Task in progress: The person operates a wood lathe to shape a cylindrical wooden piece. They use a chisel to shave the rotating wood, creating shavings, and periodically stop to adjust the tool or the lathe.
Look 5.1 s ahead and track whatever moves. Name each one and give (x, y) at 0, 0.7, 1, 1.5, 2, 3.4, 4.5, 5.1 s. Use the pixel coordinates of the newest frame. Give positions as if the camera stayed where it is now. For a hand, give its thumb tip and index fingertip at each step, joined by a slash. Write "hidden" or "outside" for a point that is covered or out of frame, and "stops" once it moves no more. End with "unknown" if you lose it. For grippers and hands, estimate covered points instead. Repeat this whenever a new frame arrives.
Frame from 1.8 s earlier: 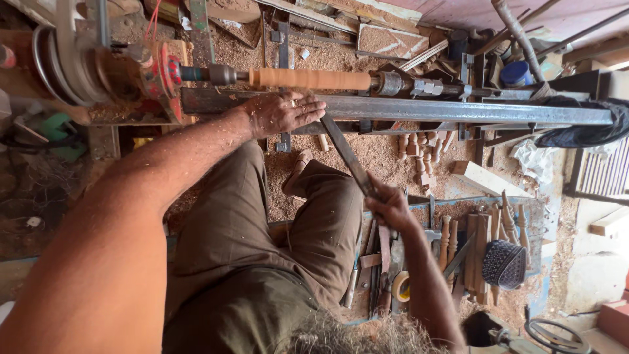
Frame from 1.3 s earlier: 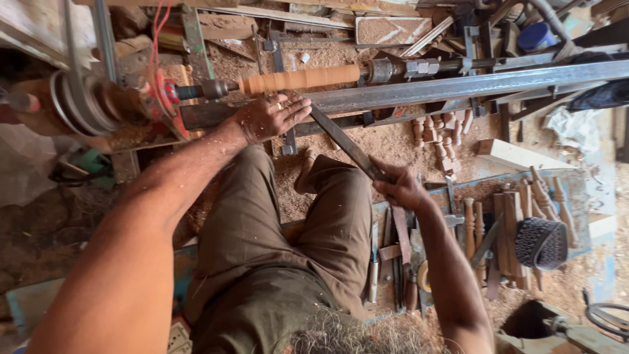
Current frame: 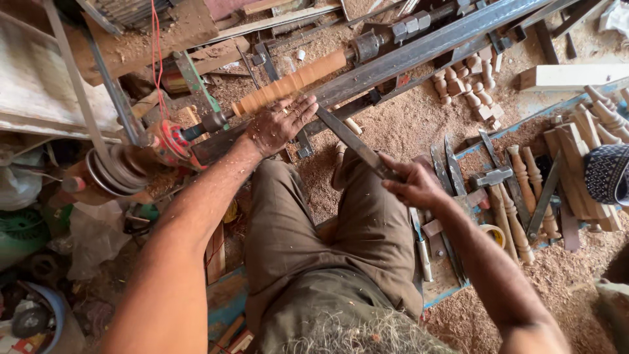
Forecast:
long flat steel chisel: (354, 144) (344, 153) (326, 160) (313, 168) (342, 151) (348, 140) (470, 227) (407, 248)
left hand: (294, 115)/(316, 105) (293, 117)/(309, 105) (291, 117)/(308, 105) (286, 116)/(308, 104) (288, 118)/(309, 106) (292, 111)/(308, 100) (281, 213)/(277, 194) (302, 223)/(301, 210)
right hand: (385, 185)/(379, 160) (369, 196)/(367, 165) (340, 208)/(346, 178) (312, 213)/(326, 185) (367, 196)/(367, 164) (382, 179)/(377, 152) (455, 281)/(467, 277) (423, 277)/(431, 273)

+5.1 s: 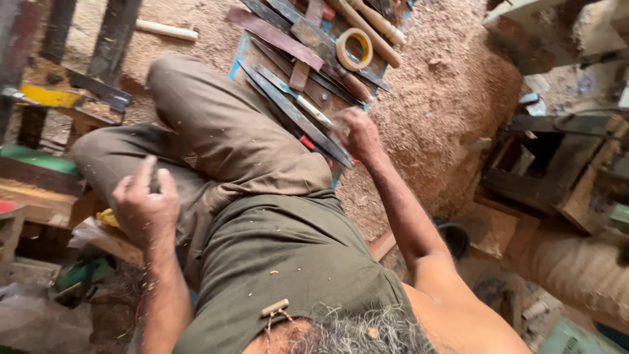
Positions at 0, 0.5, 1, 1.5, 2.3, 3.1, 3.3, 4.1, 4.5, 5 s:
thin pointed metal dividers: (314, 81) (301, 88) (288, 96) (51, 164) (13, 124) (1, 121) (10, 121) (322, 109) (329, 99) (329, 99)
left hand: (161, 172)/(148, 160) (151, 160)/(141, 149) (119, 170)/(102, 157) (47, 204)/outside outside outside outside (150, 162)/(140, 148) (149, 165)/(143, 149) (149, 164)/(145, 148)
right hand: (327, 125)/(332, 116) (320, 88)/(321, 84) (305, 118)/(302, 103) (99, 136)/(93, 129) (81, 137)/(53, 97) (76, 135)/(49, 96) (78, 132)/(51, 94) (339, 112)/(338, 106) (400, 65)/(398, 62) (391, 100)/(380, 94)

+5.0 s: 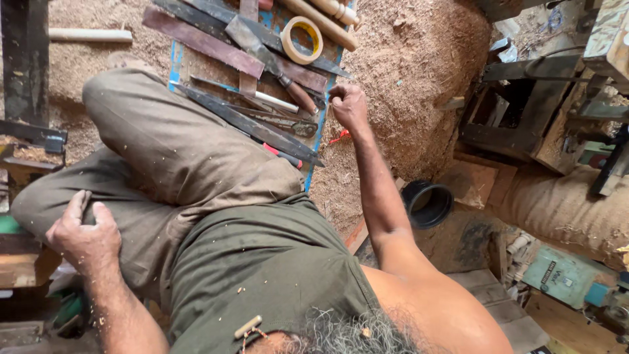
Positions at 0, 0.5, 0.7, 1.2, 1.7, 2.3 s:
dark flat-legged steel calipers: outside outside outside outside outside (21, 116)
left hand: (97, 211)/(87, 195) (91, 203)/(84, 194) (87, 202)/(82, 193) (75, 199)/(61, 187) outside outside
right hand: (336, 93)/(324, 89) (338, 41)/(334, 30) outside outside (181, 103)/(154, 95) (29, 158)/outside

